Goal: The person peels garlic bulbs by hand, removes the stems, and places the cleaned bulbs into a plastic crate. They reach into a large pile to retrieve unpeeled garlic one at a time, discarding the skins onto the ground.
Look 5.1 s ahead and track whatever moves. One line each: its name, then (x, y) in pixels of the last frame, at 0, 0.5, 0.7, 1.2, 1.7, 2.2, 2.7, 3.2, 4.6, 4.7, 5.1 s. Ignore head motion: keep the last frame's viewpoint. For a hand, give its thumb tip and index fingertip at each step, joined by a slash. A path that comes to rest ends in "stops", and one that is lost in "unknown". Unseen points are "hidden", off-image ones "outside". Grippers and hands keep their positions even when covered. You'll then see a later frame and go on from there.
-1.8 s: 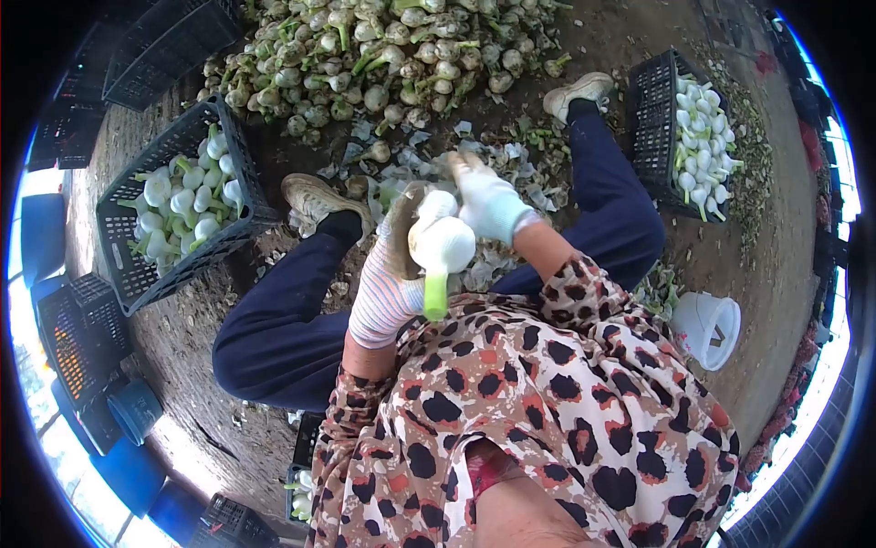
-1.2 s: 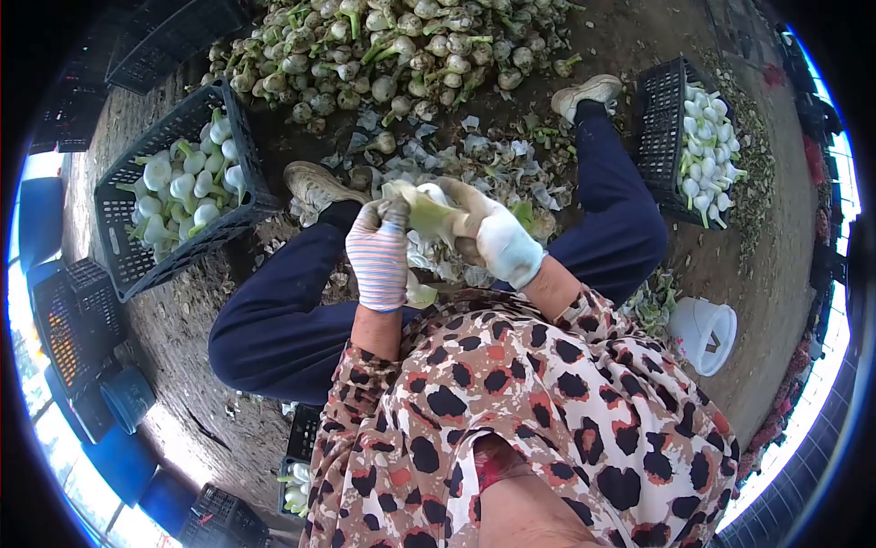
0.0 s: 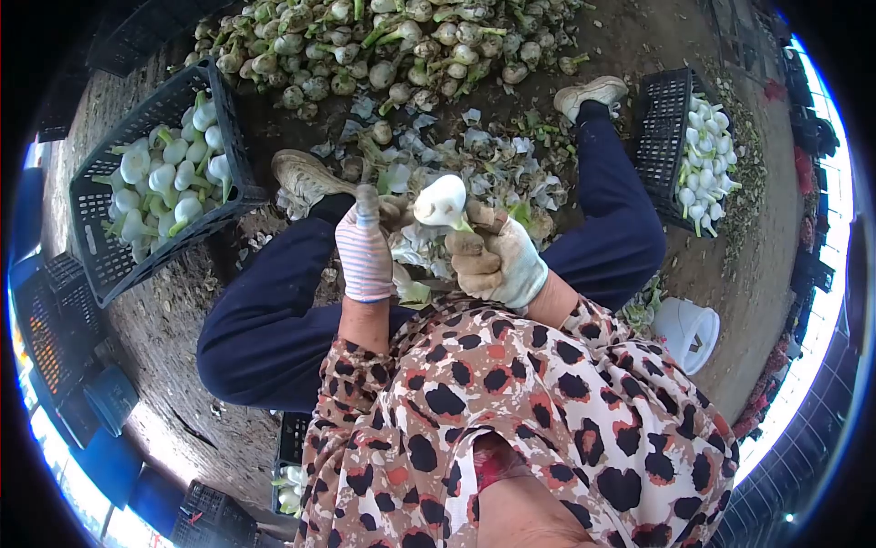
garlic bulb with green stem: (441, 203) (428, 205) (419, 197) (419, 185) (399, 200) (405, 199) hidden hidden hidden hidden hidden
garlic bulb with green stem: (382, 133) (382, 133) (382, 133) (382, 133) (382, 133) (382, 133) (373, 137) (386, 163) (421, 218) (414, 226) (428, 228)
left hand: (374, 189)/(393, 194) (399, 196)/(400, 192) (363, 189)/(372, 189) (351, 188)/(358, 168) (421, 221)/(413, 182) (424, 213)/(398, 159) (265, 180)/(283, 166) (404, 183)/(368, 139) (444, 234)/(400, 189) (437, 237)/(402, 197) (449, 254)/(409, 186)
right hand: (476, 203)/(449, 215) (454, 207)/(437, 223) (449, 193)/(422, 212) (452, 182)/(415, 195) (421, 192)/(413, 176) (453, 152)/(433, 131) (388, 135)/(381, 124) (412, 145)/(395, 135) (471, 225)/(460, 212) (460, 237)/(453, 218) (478, 227)/(476, 179)

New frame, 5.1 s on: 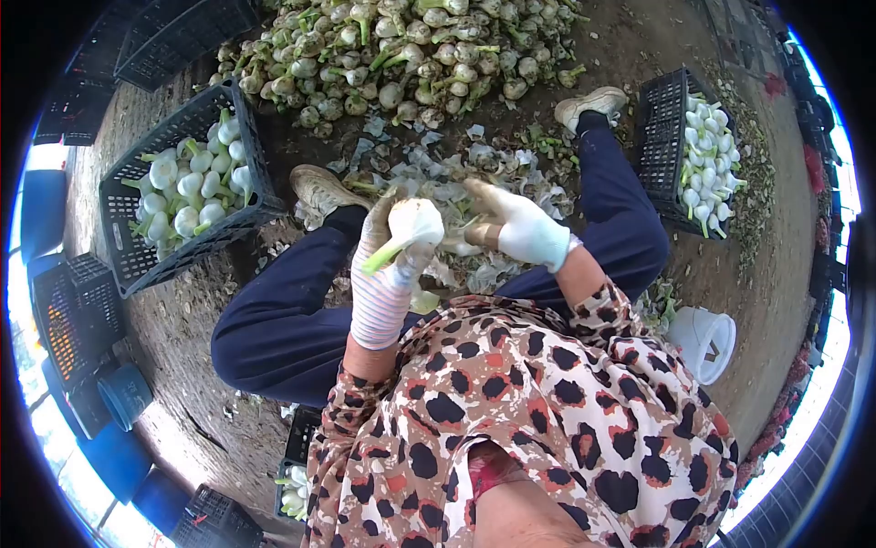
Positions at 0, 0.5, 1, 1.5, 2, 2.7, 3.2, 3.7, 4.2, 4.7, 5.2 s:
garlic bulb with green stem: (415, 223) (454, 224) (433, 216) (436, 210) (209, 192) hidden hidden hidden hidden hidden hidden
small garlic bulb with stem: hidden hidden hidden hidden hidden (386, 180) (419, 199) (423, 222) (430, 238) (455, 225) (466, 232)
left hand: (430, 243)/(399, 188) (433, 236)/(430, 220) (407, 222)/(415, 219) (426, 218)/(426, 202) (370, 212)/(370, 202) (398, 185)/(371, 167) (428, 222)/(396, 176) (435, 233)/(409, 190) (442, 257)/(422, 212) (463, 253)/(434, 196) (446, 235)/(443, 228)
right hand: (471, 230)/(470, 187) (468, 237)/(447, 199) (442, 239)/(435, 187) (444, 240)/(420, 219) (284, 195)/(267, 149) (400, 167)/(387, 141) (426, 190)/(411, 176) (451, 218)/(428, 202) (468, 224)/(452, 205) (469, 241)/(447, 200) (487, 245)/(463, 207)

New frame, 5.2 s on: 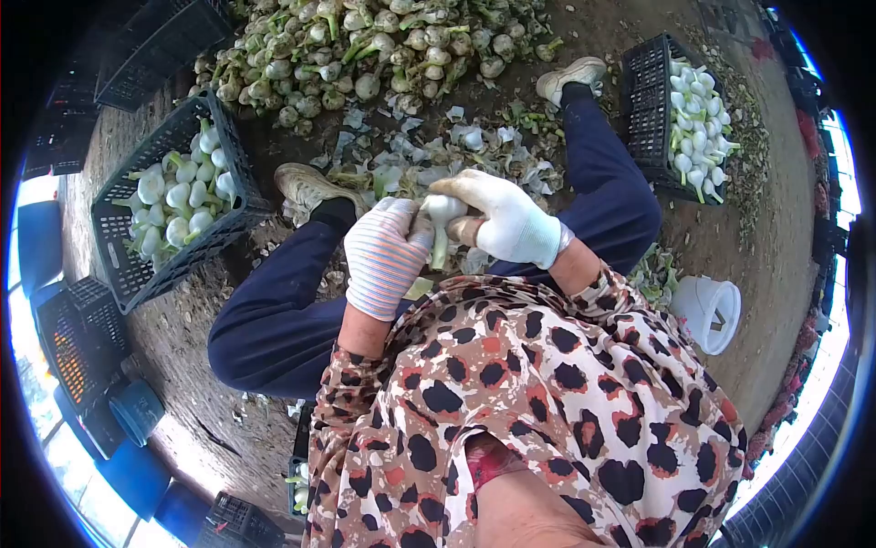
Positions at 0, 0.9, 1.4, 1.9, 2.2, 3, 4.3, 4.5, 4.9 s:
small garlic bulb with stem: (442, 211) (491, 164) (716, 133) hidden hidden hidden hidden hidden hidden
garlic bulb with green stem: hidden hidden hidden hidden (400, 136) (402, 205) (412, 203) (429, 228) (427, 199)
left hand: (422, 216)/(419, 209) (477, 177)/(466, 148) (426, 190)/(436, 205) (407, 191)/(403, 179) (414, 183)/(367, 139) (422, 217)/(400, 171) (441, 222)/(400, 172) (444, 255)/(418, 182) (433, 222)/(408, 168)
right hand: (464, 222)/(436, 185) (516, 182)/(482, 158) (714, 143)/(705, 126) (449, 40)/(449, 31) (426, 116)/(423, 117) (436, 199)/(412, 178) (448, 199)/(440, 176) (453, 181)/(447, 160) (460, 210)/(434, 166)

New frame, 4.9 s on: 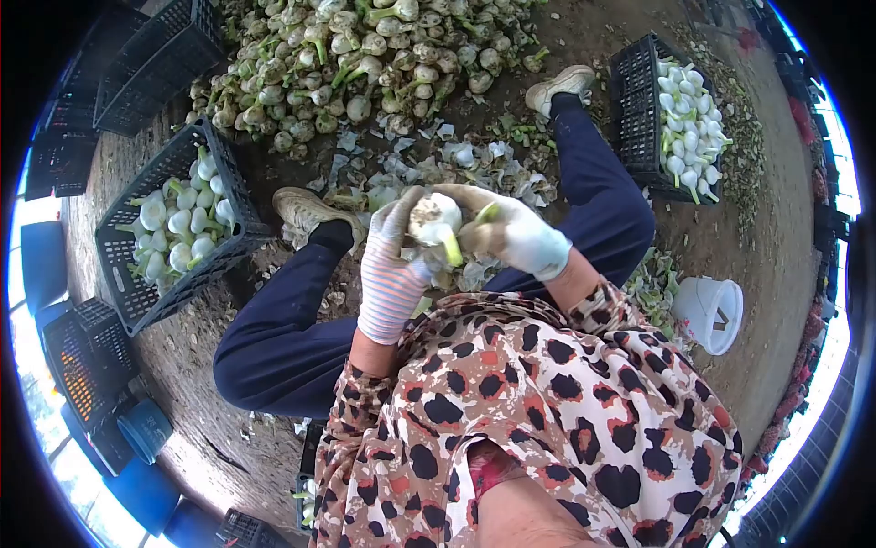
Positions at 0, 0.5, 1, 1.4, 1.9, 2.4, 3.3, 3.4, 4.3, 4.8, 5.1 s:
garlic bulb with green stem: (435, 221) (433, 223) (420, 214) (430, 199) (422, 211) (415, 214) (417, 241) (422, 242) (415, 236) (382, 209) hidden
left hand: (442, 243)/(416, 191) (418, 236)/(415, 221) (393, 219)/(400, 214) (382, 226)/(390, 219) (377, 223)/(383, 218) (398, 225)/(411, 194) (435, 256)/(423, 212) (445, 259)/(424, 203) (433, 258)/(405, 192) (388, 211)/(348, 171) (205, 215)/(217, 197)
right hand: (466, 230)/(440, 189) (460, 239)/(423, 203) (432, 233)/(422, 187) (442, 231)/(435, 173) (440, 230)/(426, 202) (438, 228)/(421, 245) (454, 215)/(428, 182) (450, 225)/(428, 209) (469, 176)/(459, 160) (448, 177)/(441, 170) (439, 72)/(425, 52)

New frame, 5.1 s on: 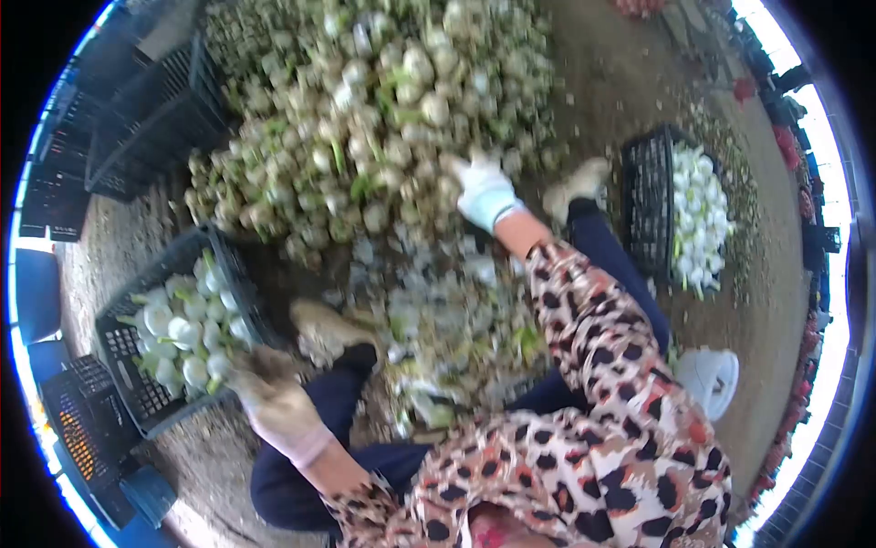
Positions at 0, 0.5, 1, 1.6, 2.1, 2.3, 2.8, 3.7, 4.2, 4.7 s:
garlic bulb with long stem: hidden (419, 341) (449, 401) (463, 433) (453, 416) (449, 432) (466, 418) (454, 392) (467, 401) (227, 382)
left hand: (238, 375)/(246, 349) (448, 368)/(401, 318) (461, 410)/(425, 383) (491, 453)/(455, 413) (453, 432)/(428, 398) (469, 469)/(443, 403) (477, 442)/(450, 393) (416, 399)/(423, 390) (391, 396)/(401, 371) (353, 357)/(363, 347)
right hand: (465, 190)/(450, 163) (435, 342)/(417, 331) (472, 403)/(451, 392) (488, 423)/(468, 410) (478, 413)/(468, 387) (484, 396)/(482, 389) (500, 401)/(472, 356) (480, 408)/(455, 365) (484, 421)/(451, 390) (339, 402)/(306, 349)

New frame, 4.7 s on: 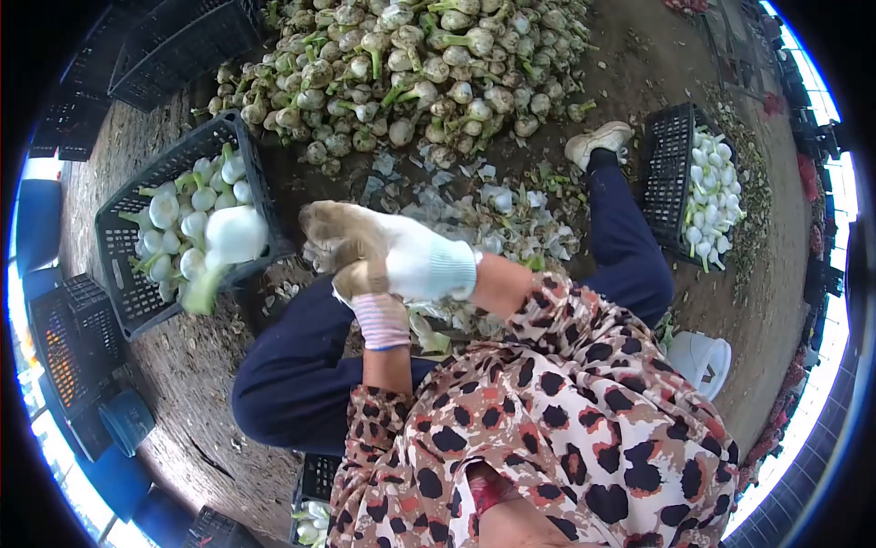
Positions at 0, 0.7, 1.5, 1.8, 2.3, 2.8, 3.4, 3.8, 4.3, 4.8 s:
large garlic bulb with thick stem: (401, 132) (401, 132) (446, 268) (454, 267) (445, 288) (435, 280) (471, 274) (473, 268) (477, 272) (472, 294)
left hand: (363, 256)/(374, 249) (393, 241)/(398, 238) (479, 291)/(439, 241) (492, 302)/(460, 246) (471, 324)/(461, 268) (480, 323)/(452, 267) (505, 331)/(471, 268) (470, 310)/(463, 294) (471, 322)/(465, 303) (426, 302)/(439, 302)
right hand: (352, 269)/(324, 217) (406, 153)/(395, 148) (473, 266)/(459, 246) (499, 269)/(475, 251) (499, 289)/(481, 263) (490, 291)/(490, 280) (510, 301)/(486, 251) (502, 312)/(489, 273) (502, 312)/(485, 271) (511, 332)/(479, 295)

